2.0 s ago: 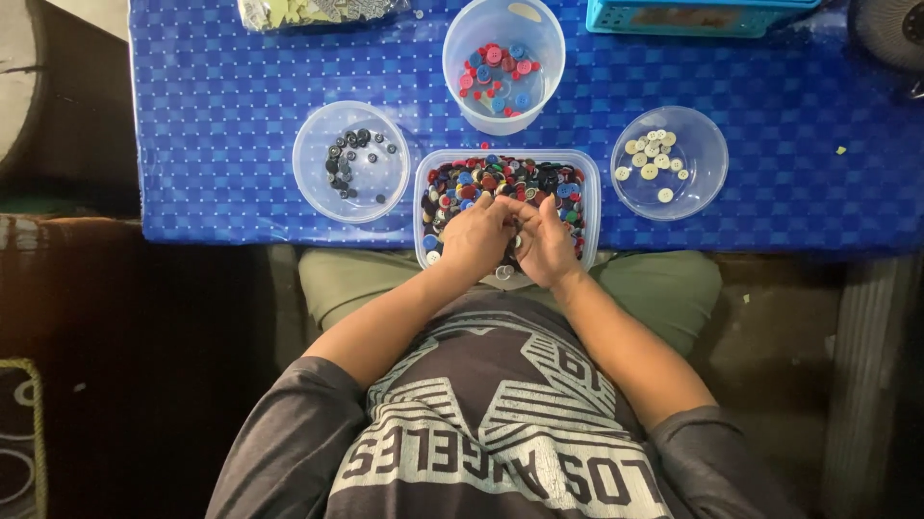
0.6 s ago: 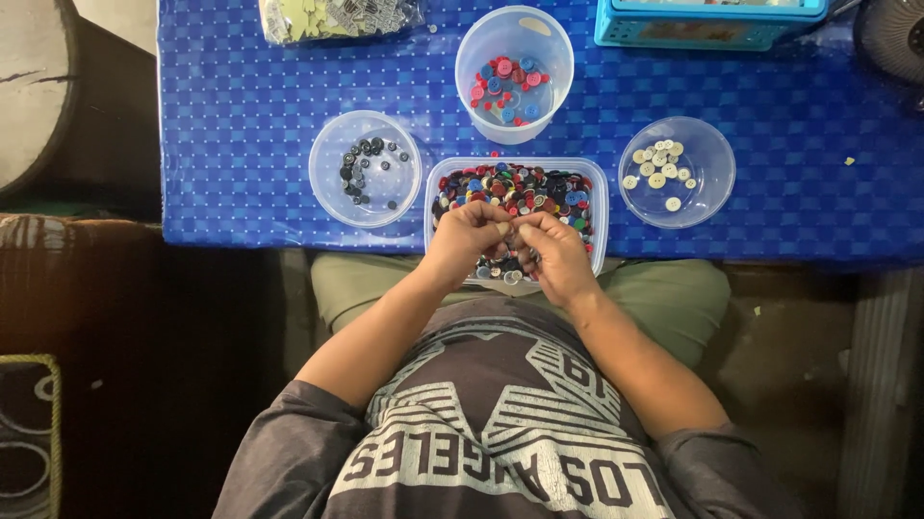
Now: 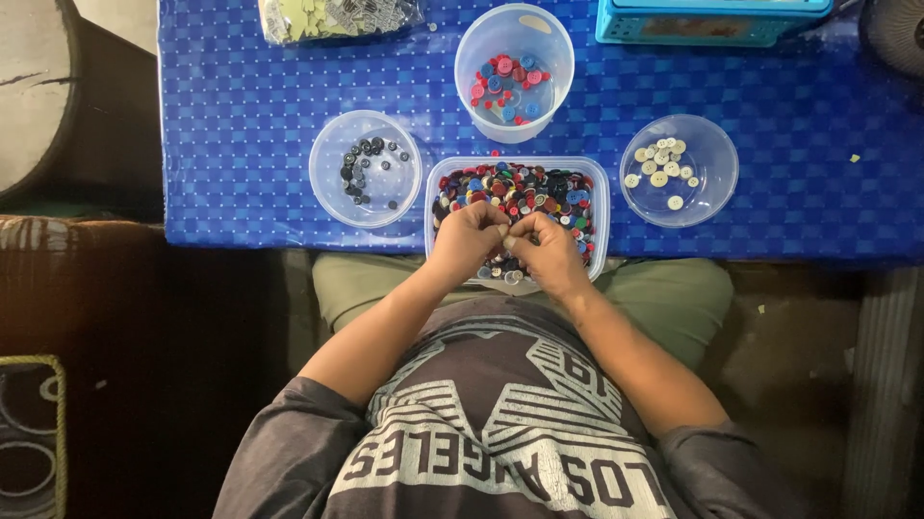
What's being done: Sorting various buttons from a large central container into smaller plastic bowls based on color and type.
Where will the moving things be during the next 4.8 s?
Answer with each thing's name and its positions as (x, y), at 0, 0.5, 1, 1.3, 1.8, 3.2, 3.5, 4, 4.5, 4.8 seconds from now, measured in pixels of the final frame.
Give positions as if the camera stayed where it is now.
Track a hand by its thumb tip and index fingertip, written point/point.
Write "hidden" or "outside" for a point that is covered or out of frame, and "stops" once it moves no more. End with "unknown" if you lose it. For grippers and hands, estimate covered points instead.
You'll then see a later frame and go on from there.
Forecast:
handful of small buttons: (510, 242) (529, 243) (528, 242) (539, 231) hidden (511, 235) (513, 235) hidden hidden hidden
left hand: (501, 232)/(505, 224) (506, 217)/(506, 217) (519, 113)/(518, 84) (545, 236)/(532, 224) (551, 205)/(555, 199) (439, 207)/(419, 196) (516, 243)/(518, 243) (523, 243)/(520, 245) (499, 126)/(516, 92) (570, 207)/(570, 206)
right hand: (506, 241)/(510, 236) (557, 207)/(524, 213) (567, 205)/(521, 213) (587, 205)/(530, 201) (581, 200)/(532, 194) (586, 209)/(525, 198) (580, 210)/(522, 199) (578, 206)/(521, 196) (587, 207)/(585, 191) (584, 221)/(588, 208)

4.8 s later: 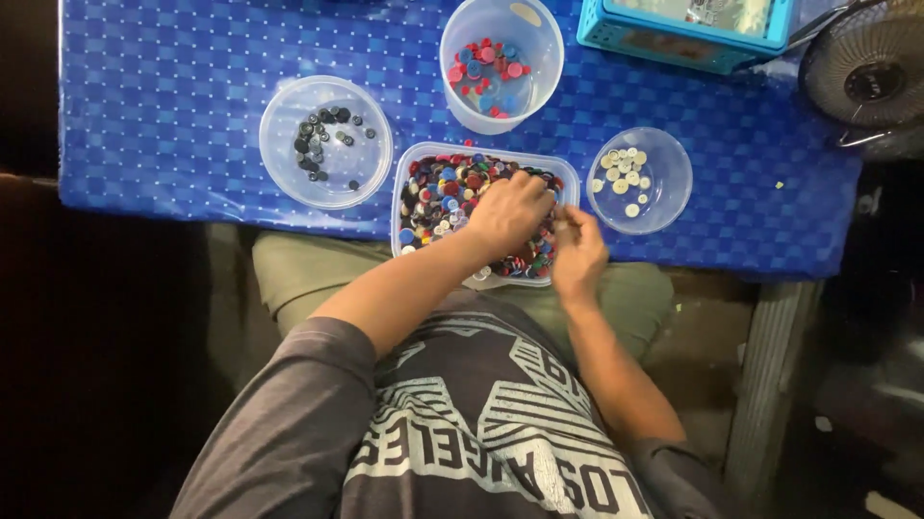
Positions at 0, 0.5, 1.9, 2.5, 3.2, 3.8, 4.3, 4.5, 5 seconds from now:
left hand: (543, 209)/(544, 207) (541, 214)/(542, 209) (510, 81)/(507, 89) (503, 206)/(500, 194) (471, 228)/(466, 230) (488, 131)/(493, 133) (415, 130)/(419, 122) (358, 166)/(339, 135) (447, 215)/(445, 196)
right hand: (556, 223)/(561, 211) (580, 227)/(576, 214) (520, 234)/(524, 230) (521, 229)/(524, 222) (540, 132)/(539, 131) (525, 222)/(524, 220) (524, 219)/(522, 216) (526, 216)/(520, 208) (521, 226)/(520, 215)

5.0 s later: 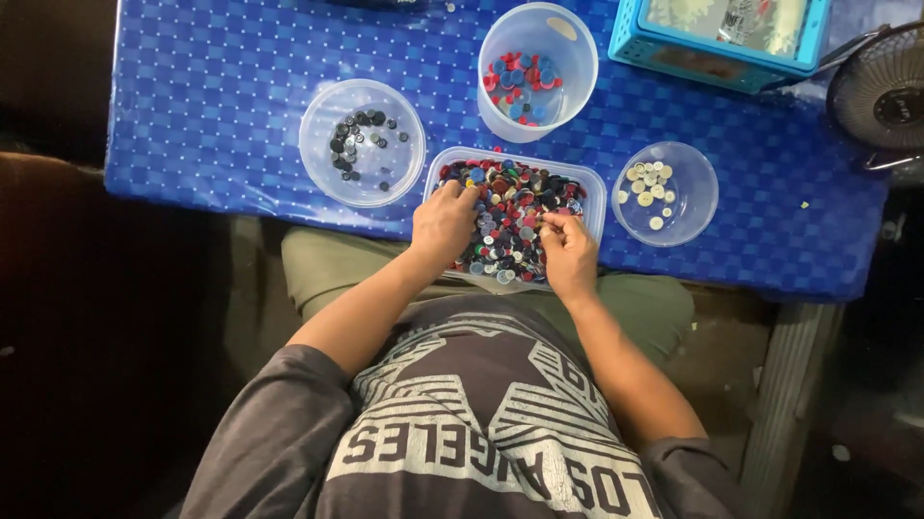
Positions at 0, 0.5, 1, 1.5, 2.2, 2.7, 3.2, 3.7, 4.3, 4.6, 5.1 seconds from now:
large blue button: hidden hidden hidden hidden hidden hidden (498, 211) (476, 210) (558, 77) hidden hidden
left hand: (473, 217)/(473, 197) (482, 215)/(475, 210) (480, 202)/(480, 207) (494, 156)/(490, 145) (470, 206)/(463, 193) (491, 218)/(486, 213) (488, 204)/(491, 210) (465, 206)/(470, 206) (381, 167)/(371, 133) (435, 228)/(433, 224) (459, 233)/(449, 230)
right hand: (546, 230)/(546, 219) (542, 230)/(539, 221) (546, 230)/(543, 222) (547, 228)/(546, 219) (543, 228)/(541, 221) (546, 228)/(542, 221) (544, 230)/(540, 223) (525, 229)/(522, 219) (562, 108)/(574, 77) (538, 195)/(539, 183) (537, 224)/(531, 216)

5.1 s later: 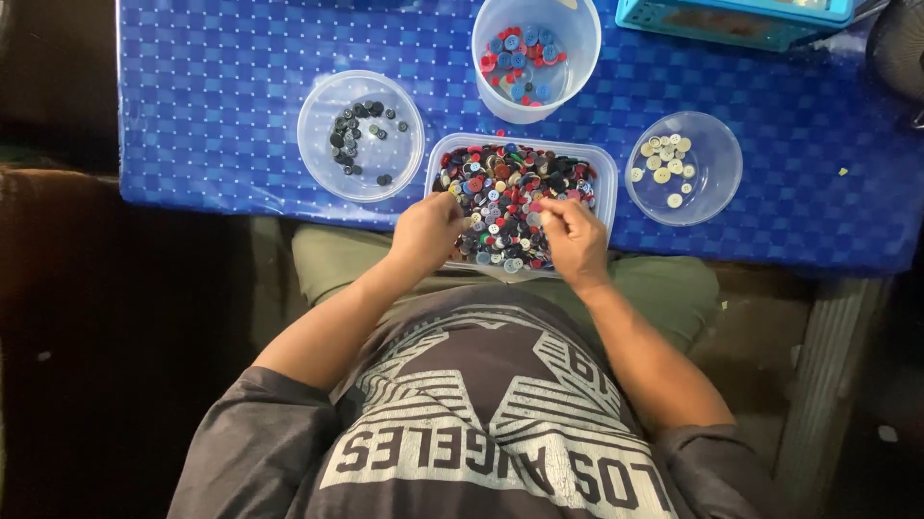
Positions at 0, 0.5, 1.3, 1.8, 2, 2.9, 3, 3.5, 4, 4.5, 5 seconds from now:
cream button: hidden hidden (548, 218) (691, 199) (605, 213) (707, 208) (704, 207) (692, 218) (661, 220) hidden hidden
small blue button: hidden (492, 218) (371, 154) (359, 152) hidden hidden hidden hidden hidden hidden hidden
left hand: (466, 224)/(455, 222) (489, 216)/(487, 220) (366, 157)/(364, 157) (346, 168)/(348, 154) (354, 152)/(357, 147) (471, 94)/(471, 92) (445, 92)/(442, 92) (346, 165)/(352, 161) (410, 146)/(403, 139) (473, 148)/(470, 143) (477, 236)/(475, 215)
right hand: (545, 212)/(537, 204) (495, 237)/(492, 217) (561, 207)/(556, 213) (695, 202)/(695, 202) (617, 212)/(617, 210) (710, 207)/(716, 204) (710, 211)/(714, 207) (694, 215)/(701, 203) (663, 223)/(669, 210) (615, 229)/(611, 220) (531, 223)/(536, 210)

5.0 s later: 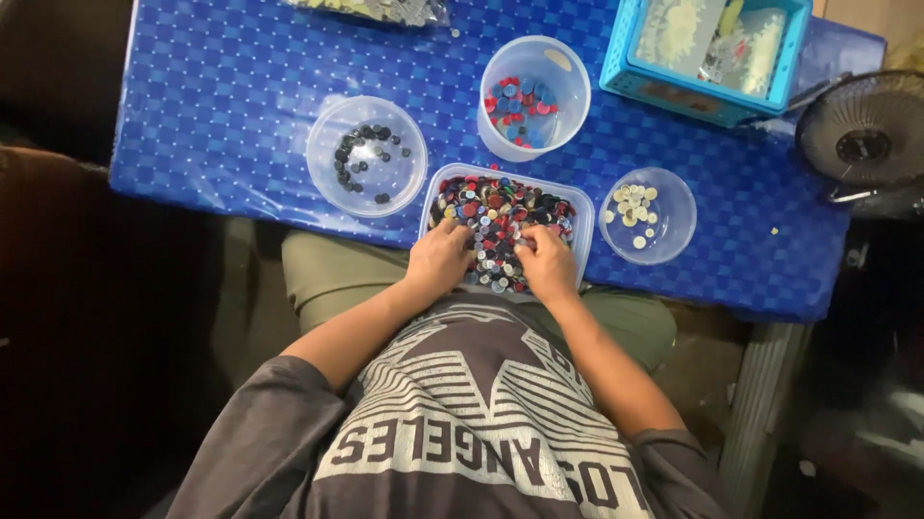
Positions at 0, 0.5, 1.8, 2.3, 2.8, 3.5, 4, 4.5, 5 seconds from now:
large pink button: hidden hidden hidden hidden hidden hidden hidden (563, 225) (526, 125)
left hand: (468, 255)/(468, 236) (470, 251)/(471, 231) (498, 216)/(481, 215) (475, 212)/(467, 206) (474, 230)/(467, 234) (494, 215)/(488, 212) (491, 168)/(492, 149) (466, 239)/(467, 219) (446, 225)/(447, 214)
right hand: (518, 248)/(523, 236) (520, 245)/(523, 229) (536, 246)/(535, 236) (550, 248)/(548, 233) (560, 228)/(555, 229) (555, 232)/(556, 233) (542, 248)/(548, 246) (564, 227)/(560, 219) (566, 188)/(565, 168)

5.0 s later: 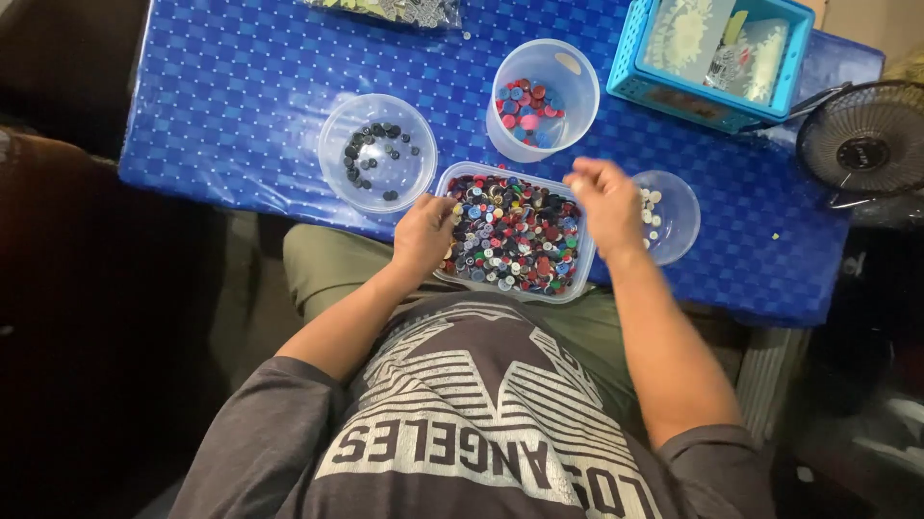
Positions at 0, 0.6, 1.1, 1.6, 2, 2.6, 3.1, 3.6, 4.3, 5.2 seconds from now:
left hand: (453, 219)/(454, 209) (494, 235)/(482, 223) (498, 224)/(494, 219) (482, 244)/(489, 228) (492, 287)/(486, 281) (506, 282)/(490, 277) (482, 248)/(474, 242) (482, 249)/(476, 243) (486, 250)/(476, 237) (512, 207)/(507, 206)
right hand: (574, 183)/(574, 164) (531, 241)/(535, 229) (533, 237)/(526, 222) (535, 266)/(533, 255) (529, 324)/(520, 315) (493, 309)/(497, 310) (515, 311)/(504, 306) (466, 293)/(467, 293) (537, 317)/(522, 301) (539, 219)/(535, 215)

